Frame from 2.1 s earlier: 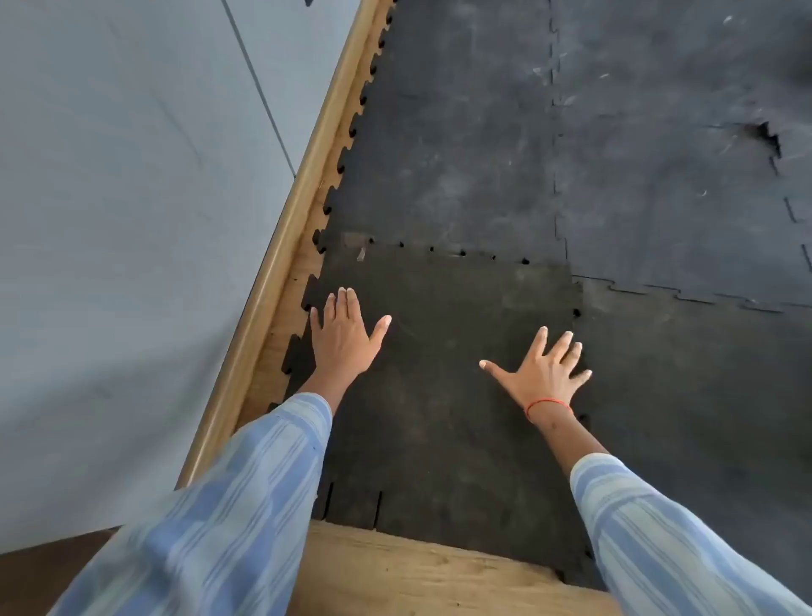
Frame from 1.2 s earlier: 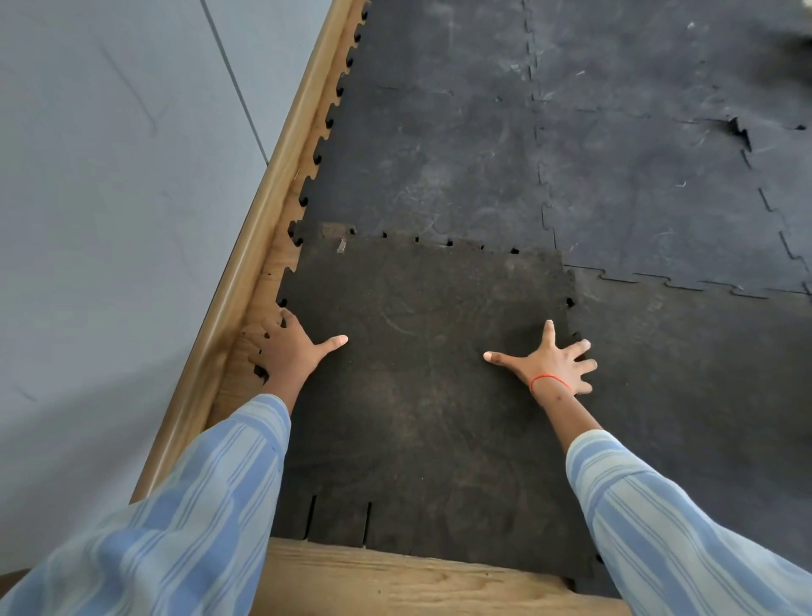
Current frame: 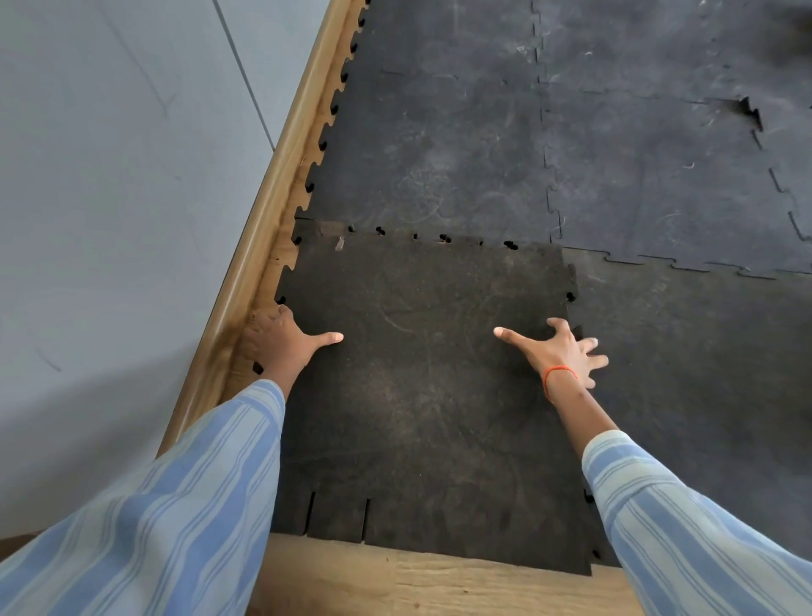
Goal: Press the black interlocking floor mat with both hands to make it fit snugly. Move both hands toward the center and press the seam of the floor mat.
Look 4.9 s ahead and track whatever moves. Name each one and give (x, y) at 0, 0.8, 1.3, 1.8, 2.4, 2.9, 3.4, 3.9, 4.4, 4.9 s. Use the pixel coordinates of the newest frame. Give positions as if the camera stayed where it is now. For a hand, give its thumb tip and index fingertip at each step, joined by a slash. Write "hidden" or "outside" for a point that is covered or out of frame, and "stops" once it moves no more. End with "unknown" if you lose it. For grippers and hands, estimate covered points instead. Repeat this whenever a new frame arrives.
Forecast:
black interlocking floor mat tile: (425, 377) (421, 373) (417, 370) (415, 370) (412, 362) stops
left hand: (341, 332)/(282, 307) (394, 338)/(346, 279) (392, 330)/(344, 272) (427, 328)/(424, 249) (441, 326)/(446, 250) (442, 325)/(446, 249) (407, 319)/(383, 244) (363, 317)/(380, 246) (338, 303)/(327, 227) (336, 301)/(327, 226)
right hand: (497, 329)/(548, 322) (480, 333)/(550, 306) (487, 323)/(542, 300) (458, 311)/(505, 243) (482, 321)/(514, 247) (488, 343)/(541, 275) (417, 319)/(426, 250) (426, 299)/(397, 239) (421, 302)/(414, 236) (419, 298)/(410, 236)

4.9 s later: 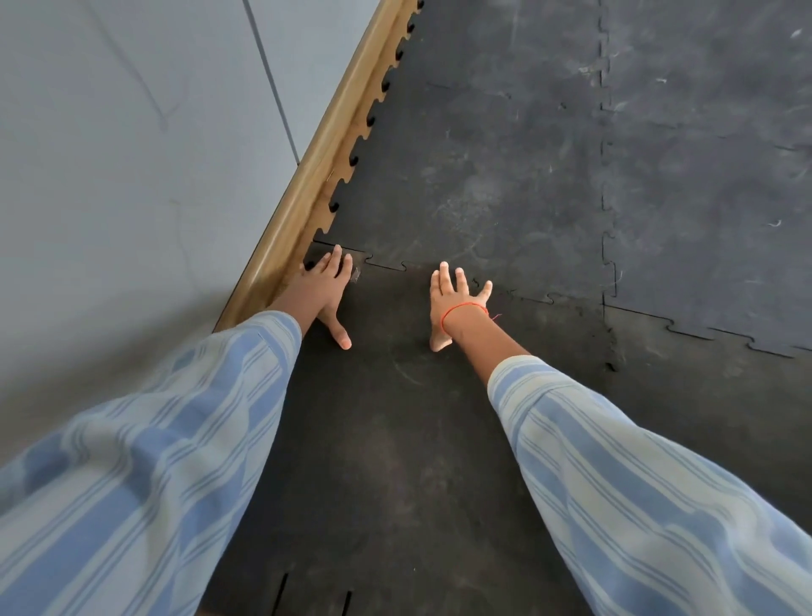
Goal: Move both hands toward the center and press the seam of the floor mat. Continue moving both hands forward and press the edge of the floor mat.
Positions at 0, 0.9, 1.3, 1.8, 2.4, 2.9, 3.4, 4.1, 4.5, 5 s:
black interlocking floor mat tile: (425, 429) (410, 437) (413, 430) (412, 420) (415, 419) (415, 423) (419, 425) (424, 417) (424, 423) (423, 415)
left hand: (348, 343)/(348, 254) (490, 496)/(505, 383) (516, 505)/(541, 394) (573, 373)/(609, 350) (570, 427)/(590, 391) (558, 482)/(579, 436) (553, 502)/(585, 462) (539, 559)/(591, 517) (558, 554)/(611, 522) (571, 480)/(611, 452)
right hand: (442, 349)/(440, 274) (523, 452)/(586, 371) (542, 445)/(591, 368) (548, 467)/(597, 417) (556, 502)/(601, 464) (540, 528)/(597, 498) (536, 583)/(595, 551) outside/(599, 587) outside (577, 566)/(618, 539)

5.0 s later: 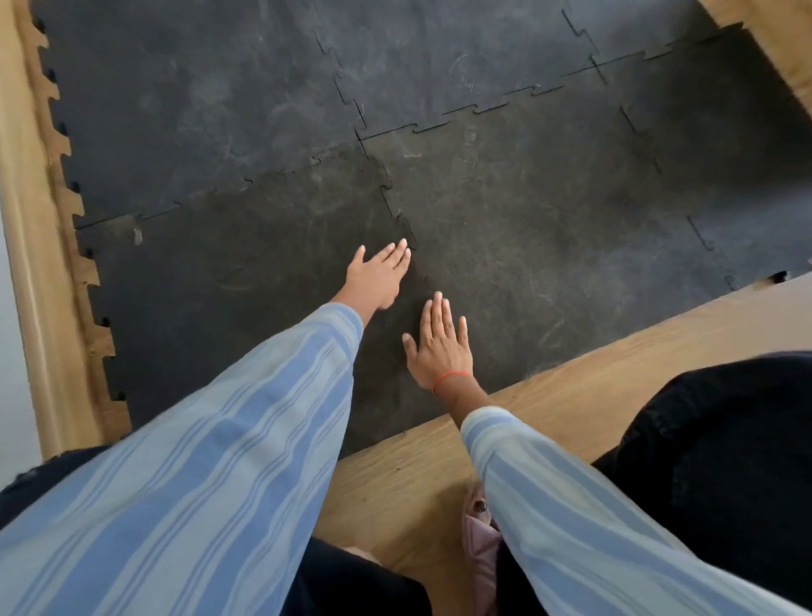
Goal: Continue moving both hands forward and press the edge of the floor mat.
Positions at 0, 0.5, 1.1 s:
left hand: (384, 282)/(405, 246) (386, 276)/(407, 237) (357, 219)/(373, 179)
right hand: (408, 330)/(431, 298) (391, 330)/(427, 291) (379, 269)/(397, 233)

